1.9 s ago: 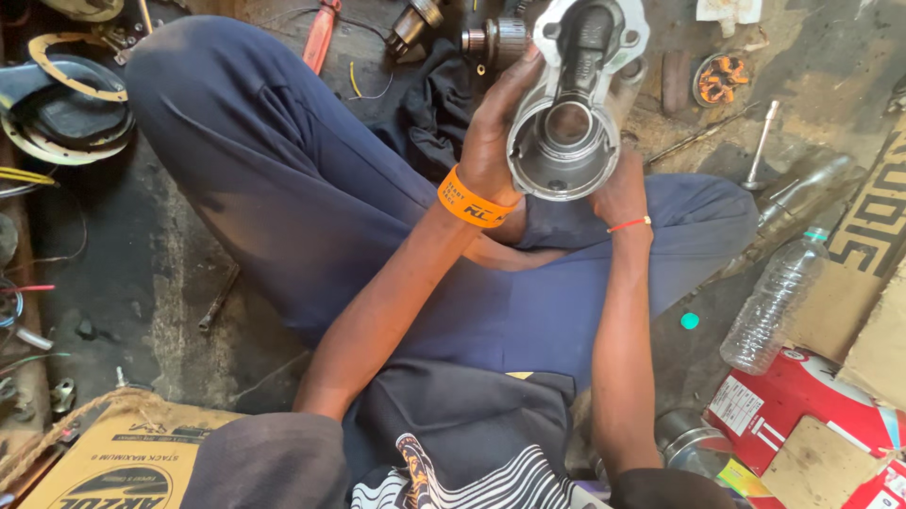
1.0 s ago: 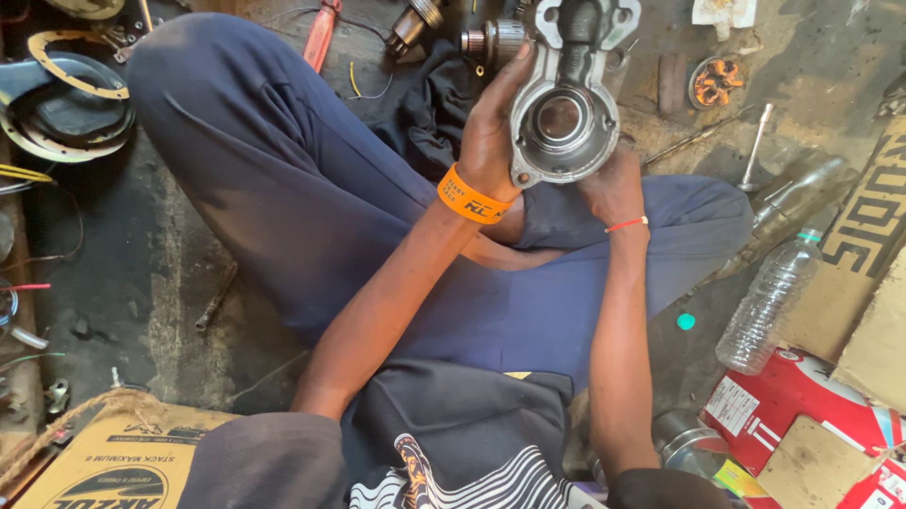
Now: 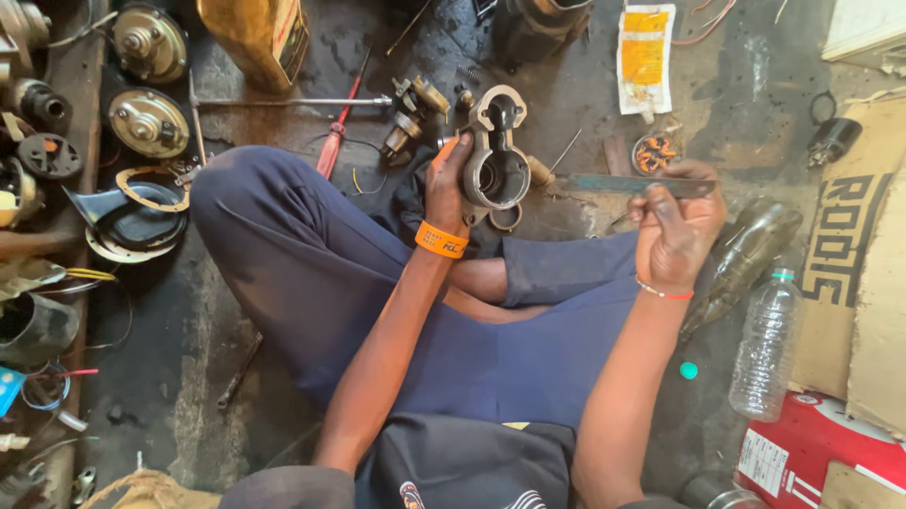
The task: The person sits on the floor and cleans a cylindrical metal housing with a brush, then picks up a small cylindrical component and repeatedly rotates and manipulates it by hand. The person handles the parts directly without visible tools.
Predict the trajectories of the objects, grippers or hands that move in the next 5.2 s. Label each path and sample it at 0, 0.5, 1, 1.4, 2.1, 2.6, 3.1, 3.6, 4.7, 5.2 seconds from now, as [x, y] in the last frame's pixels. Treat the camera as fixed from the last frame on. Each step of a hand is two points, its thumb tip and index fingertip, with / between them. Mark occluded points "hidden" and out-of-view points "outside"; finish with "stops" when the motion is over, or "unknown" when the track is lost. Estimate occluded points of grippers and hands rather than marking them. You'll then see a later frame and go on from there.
cast metal housing: [497, 153] [500, 152] [508, 157] [497, 191] [511, 203] [466, 243] [474, 245] [473, 271] [515, 279] [509, 279]
flat hacksaw blade: [634, 185] [567, 167] hidden hidden hidden hidden hidden [577, 337] [535, 361] [535, 361]
wooden-handled pick tool: [542, 171] [542, 171] [542, 171] [542, 171] [542, 171] [542, 171] [542, 171] [542, 171] [550, 267] [658, 336]
left hand: [465, 117]/[488, 113] [464, 116]/[512, 118] [468, 127]/[511, 132] [458, 163]/[499, 167] [488, 186]/[511, 183] [438, 231]/[461, 227] [447, 230]/[461, 223] [451, 259]/[477, 261] [488, 260]/[505, 261] [482, 263]/[501, 260]
right hand: [644, 178]/[664, 161] [591, 153]/[602, 140] [528, 164]/[530, 152] [519, 199]/[521, 190] [523, 241]/[515, 232] [464, 307]/[458, 296] [486, 302]/[474, 296] [599, 351]/[613, 348] [542, 281]/[545, 261] [624, 333]/[646, 335]

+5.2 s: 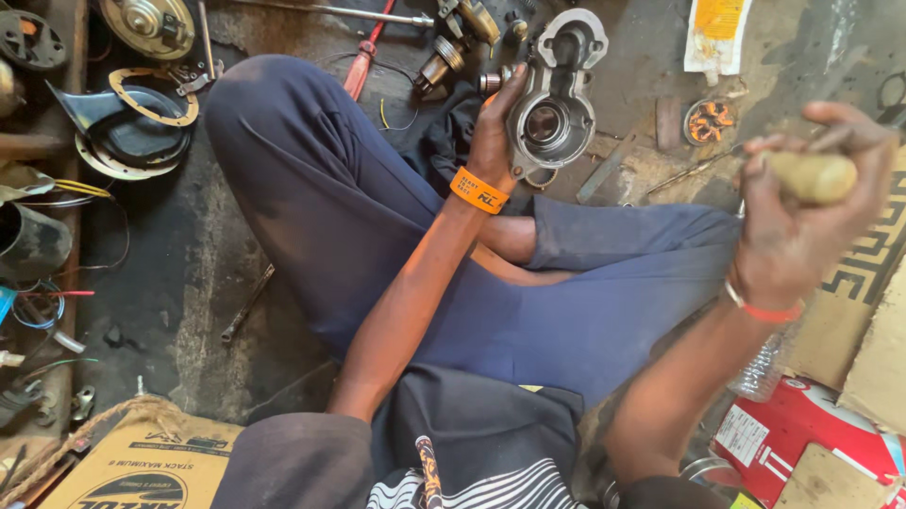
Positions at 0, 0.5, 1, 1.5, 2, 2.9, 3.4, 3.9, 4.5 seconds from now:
cast metal housing: [556, 99] [567, 96] [577, 83] [580, 87] [584, 88] [587, 96] [592, 100] [592, 104] [600, 98]
wooden-handled pick tool: [807, 175] [639, 197] [589, 144] [594, 147] [596, 147] [623, 122] [628, 120] [631, 119] [619, 160]
left hand: [520, 64]/[550, 65] [532, 62]/[563, 61] [542, 48]/[573, 59] [542, 57]/[574, 62] [548, 57]/[581, 64] [543, 59]/[578, 56] [548, 65]/[581, 59] [551, 65]/[579, 57] [562, 54]/[590, 60]
right hand: [749, 167]/[798, 161] [620, 193]/[619, 164] [611, 149]/[584, 111] [615, 158]/[594, 116] [615, 158]/[599, 118] [632, 135]/[626, 110] [643, 126]/[633, 102] [640, 126]/[626, 102] [622, 163]/[616, 137]

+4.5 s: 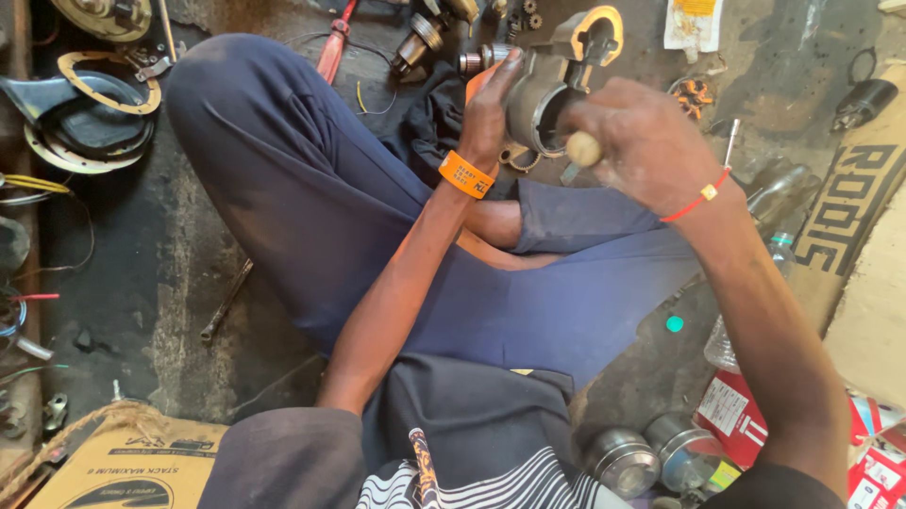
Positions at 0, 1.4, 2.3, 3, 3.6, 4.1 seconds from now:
cast metal housing: [559, 85] [513, 50] [516, 98] [486, 94] [461, 84] [467, 99]
wooden-handled pick tool: [582, 147] [683, 162] [488, 211] [505, 203] [523, 195] [579, 131]
left hand: [519, 40]/[548, 46] [469, 16]/outside [470, 68]/[505, 56] [438, 52]/[467, 28] [418, 51]/[453, 33] [431, 78]/[473, 67]
right hand: [580, 150]/[572, 124] [637, 152]/[653, 138] [481, 214]/[470, 194] [447, 169]/[433, 149] [490, 217]/[483, 181] [562, 152]/[569, 137]

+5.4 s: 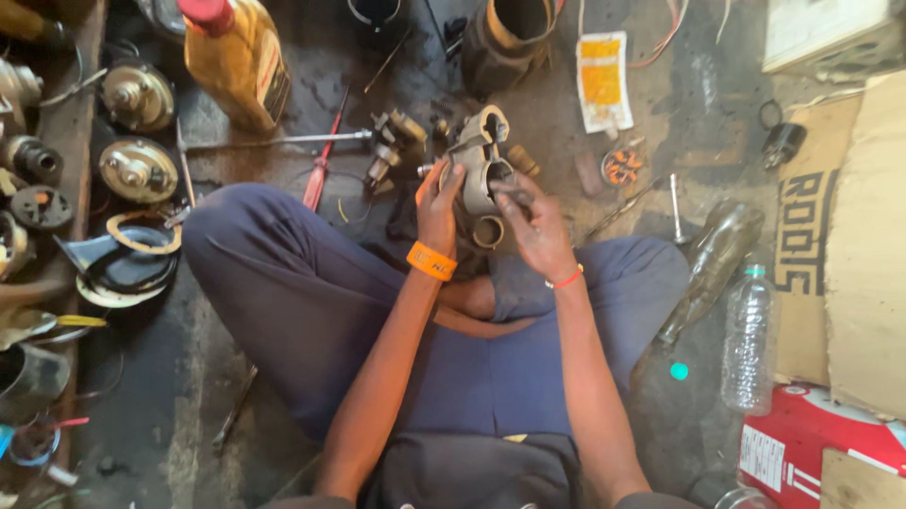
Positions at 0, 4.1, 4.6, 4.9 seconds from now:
left hand: [459, 159]/[466, 148] [484, 214]/[488, 209] [463, 238]/[457, 225] [470, 251]/[471, 243]

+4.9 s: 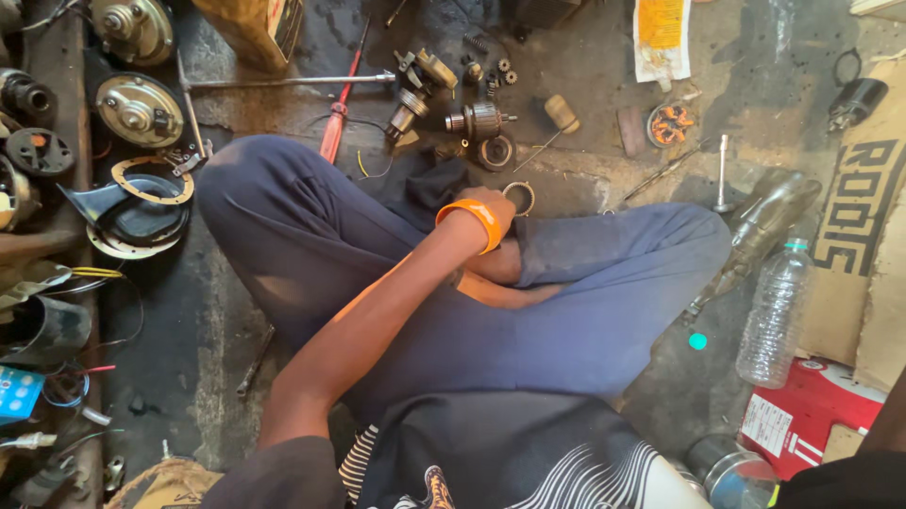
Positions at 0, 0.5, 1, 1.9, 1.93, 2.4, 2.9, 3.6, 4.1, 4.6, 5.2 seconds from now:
black cloth rag: [432, 184] [454, 175] [536, 178] [555, 158] [554, 156] [516, 166] [440, 181] stops
small cylindrical motor armature: [480, 120] [480, 120] [480, 120] [480, 120] [480, 120] [480, 120] [480, 120] [480, 120] [480, 120] [489, 122] [510, 106]
brown sandpaper piece: [631, 130] [631, 130] [631, 130] [631, 130] [631, 130] [631, 130] [631, 130] [631, 130] [625, 137] [619, 128] [600, 158]
left hand: [501, 222]/[501, 214] [522, 217]/[534, 209] [546, 158]/[544, 136] [530, 150]/[520, 129] [524, 148]/[512, 127] [496, 193]/[488, 157] [511, 233]/[526, 221] [477, 191]/[468, 163] [498, 156]/[495, 124] [501, 128]/[513, 92] [543, 88]/[530, 91]

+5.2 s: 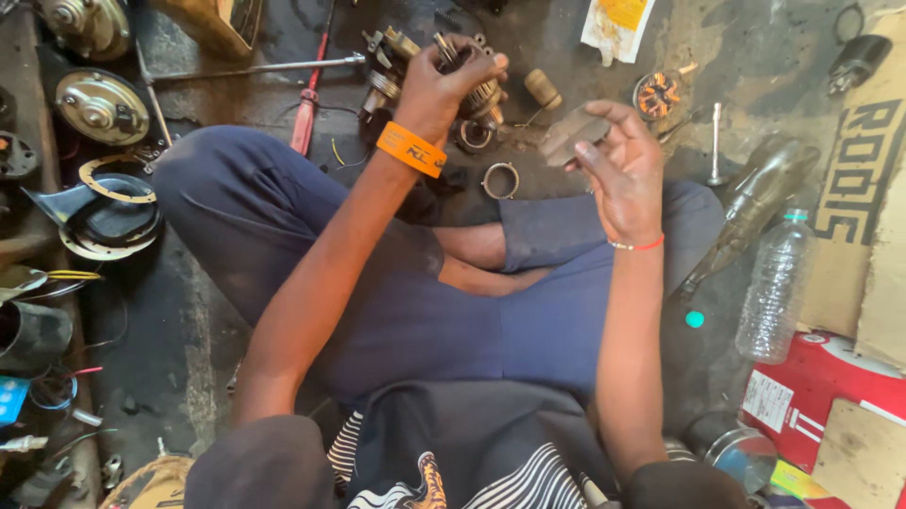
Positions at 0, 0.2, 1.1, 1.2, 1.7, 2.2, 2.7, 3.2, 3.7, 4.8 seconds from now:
small cylindrical motor armature: [474, 85] [476, 98] [520, 153] [523, 166] [555, 213] [558, 235] [512, 264] [492, 295] [469, 180] [475, 126]
brown sandpaper piece: [572, 136] [525, 129] hidden hidden hidden hidden hidden hidden [546, 261] [484, 164]
left hand: [497, 63]/[485, 66] [493, 67]/[490, 75] [551, 169]/[532, 162] [551, 184]/[534, 178] [578, 236]/[570, 228] [584, 267]/[576, 248] [544, 286]/[537, 269] [522, 283]/[517, 271] [482, 154]/[487, 152] [496, 94]/[494, 100]
right hand: [577, 146]/[588, 109] [532, 144]/[539, 102] [503, 212]/[496, 215] [503, 221]/[502, 231] [520, 260]/[523, 269] [524, 284]/[527, 287] [488, 317]/[491, 308] [478, 334]/[480, 323] [535, 270]/[535, 241] [503, 138]/[474, 162]

